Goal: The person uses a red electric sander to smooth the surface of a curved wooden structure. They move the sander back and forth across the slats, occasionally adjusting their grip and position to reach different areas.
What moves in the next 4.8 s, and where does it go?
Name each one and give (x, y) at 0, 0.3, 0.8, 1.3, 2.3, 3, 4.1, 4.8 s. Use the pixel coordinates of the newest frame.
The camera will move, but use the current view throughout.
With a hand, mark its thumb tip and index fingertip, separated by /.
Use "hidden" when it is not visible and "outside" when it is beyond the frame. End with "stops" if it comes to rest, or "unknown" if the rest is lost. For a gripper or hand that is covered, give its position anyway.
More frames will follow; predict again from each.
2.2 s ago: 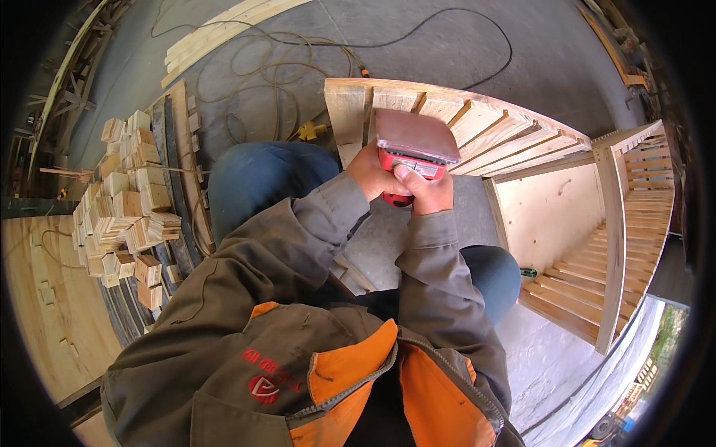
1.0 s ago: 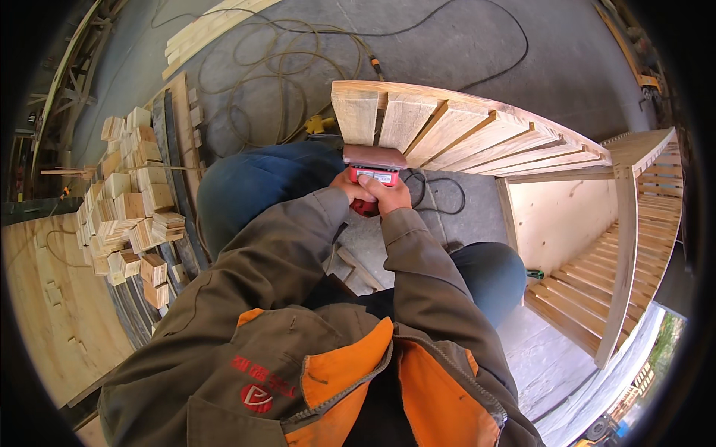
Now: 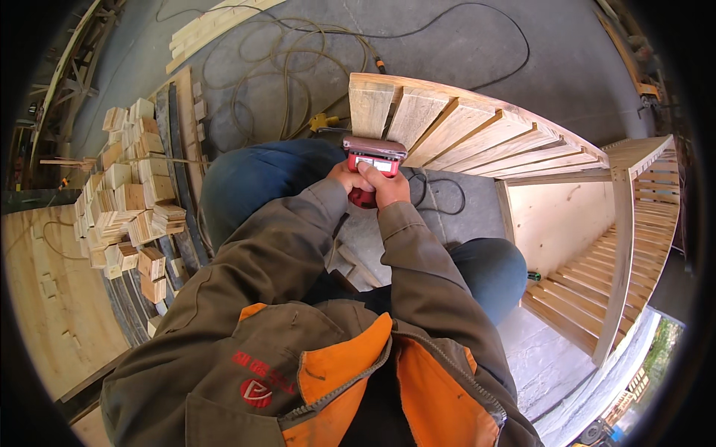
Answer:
red electric sander: (373, 164) (376, 155) (384, 142) (378, 149) (379, 149) (384, 143) (377, 150) (376, 146)
left hand: (366, 187)/(375, 167) (369, 180)/(380, 159) (375, 179)/(388, 134) (371, 182)/(382, 144) (372, 182)/(386, 140) (378, 183)/(390, 137) (374, 184)/(385, 143) (369, 182)/(384, 142)
right hand: (364, 165)/(366, 162) (366, 156)/(372, 150) (366, 149)/(379, 131) (365, 153)/(371, 142) (363, 153)/(373, 137) (365, 152)/(379, 135) (362, 156)/(373, 141) (361, 154)/(372, 138)

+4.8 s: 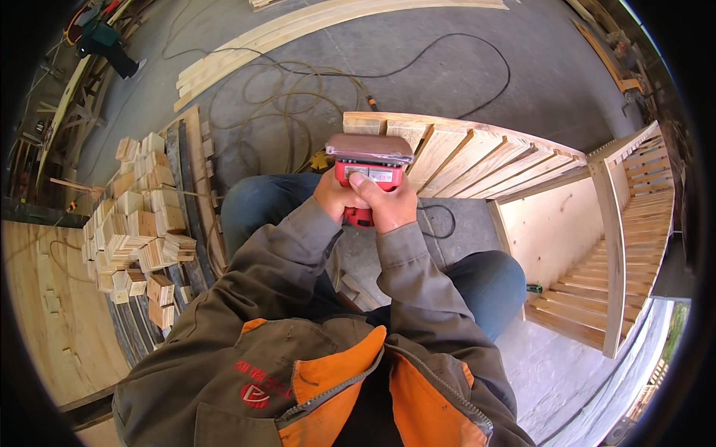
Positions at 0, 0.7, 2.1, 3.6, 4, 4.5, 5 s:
red electric sander: (368, 171) (349, 176) (368, 168) (372, 155) (367, 153) (378, 159) (375, 149)
left hand: (365, 202)/(375, 167) (344, 204)/(357, 171) (363, 196)/(377, 169) (370, 168)/(386, 161) (358, 164)/(376, 153) (378, 169)/(389, 163) (368, 160)/(382, 142)
right hand: (355, 177)/(365, 165) (336, 181)/(349, 166) (358, 170)/(364, 169) (385, 163)/(378, 174) (374, 162)/(375, 174) (386, 167)/(381, 181) (384, 159)/(385, 170)

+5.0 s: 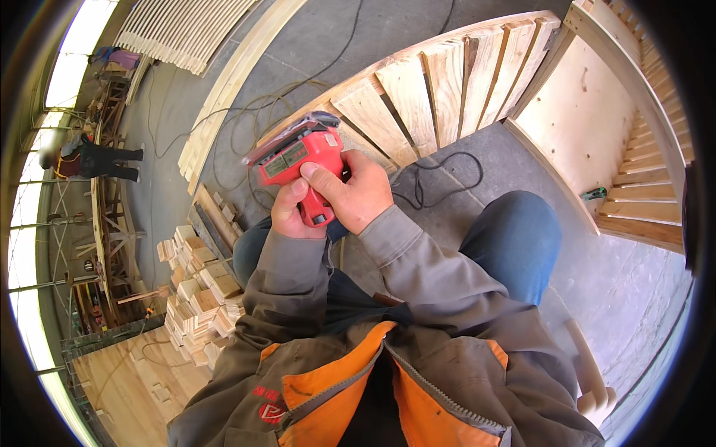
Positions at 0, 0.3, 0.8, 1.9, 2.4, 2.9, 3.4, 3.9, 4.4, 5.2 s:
red electric sander: (300, 162) (328, 160) (303, 161) (310, 168) (335, 170) (349, 177) (331, 170) (356, 176) (343, 178) (369, 180)
left hand: (291, 182)/(310, 149) (325, 175)/(343, 154) (304, 186)/(320, 150) (309, 191)/(324, 157) (336, 186)/(347, 164) (351, 188)/(363, 174) (331, 191)/(342, 164) (357, 189)/(367, 173) (346, 196)/(356, 174) (371, 191)/(380, 180)
right hand: (305, 170)/(333, 170) (335, 165)/(352, 172) (316, 174)/(335, 167) (321, 179)/(338, 171) (344, 178)/(354, 174) (358, 180)/(369, 181) (338, 181)/(351, 171) (363, 182)/(371, 179) (348, 185)/(366, 180) (374, 179)/(386, 185)

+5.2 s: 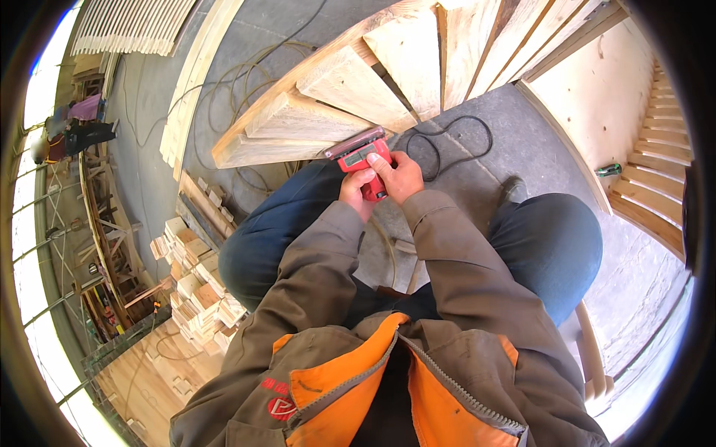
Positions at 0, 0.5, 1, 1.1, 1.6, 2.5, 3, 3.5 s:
red electric sander: (364, 156) (339, 165) (296, 195) (290, 192) (308, 178) (319, 173) (303, 182) (324, 187)
left hand: (367, 171)/(377, 154) (342, 186)/(352, 159) (303, 217)/(318, 176) (296, 212)/(313, 173) (311, 188)/(332, 164) (325, 181)/(346, 159) (308, 189)/(328, 154) (330, 189)/(350, 168)
right hand: (369, 157)/(384, 159) (344, 173)/(365, 159) (304, 202)/(337, 182) (302, 196)/(334, 181) (317, 176)/(341, 166) (331, 171)/(349, 159) (322, 173)/(333, 153) (339, 177)/(347, 169)

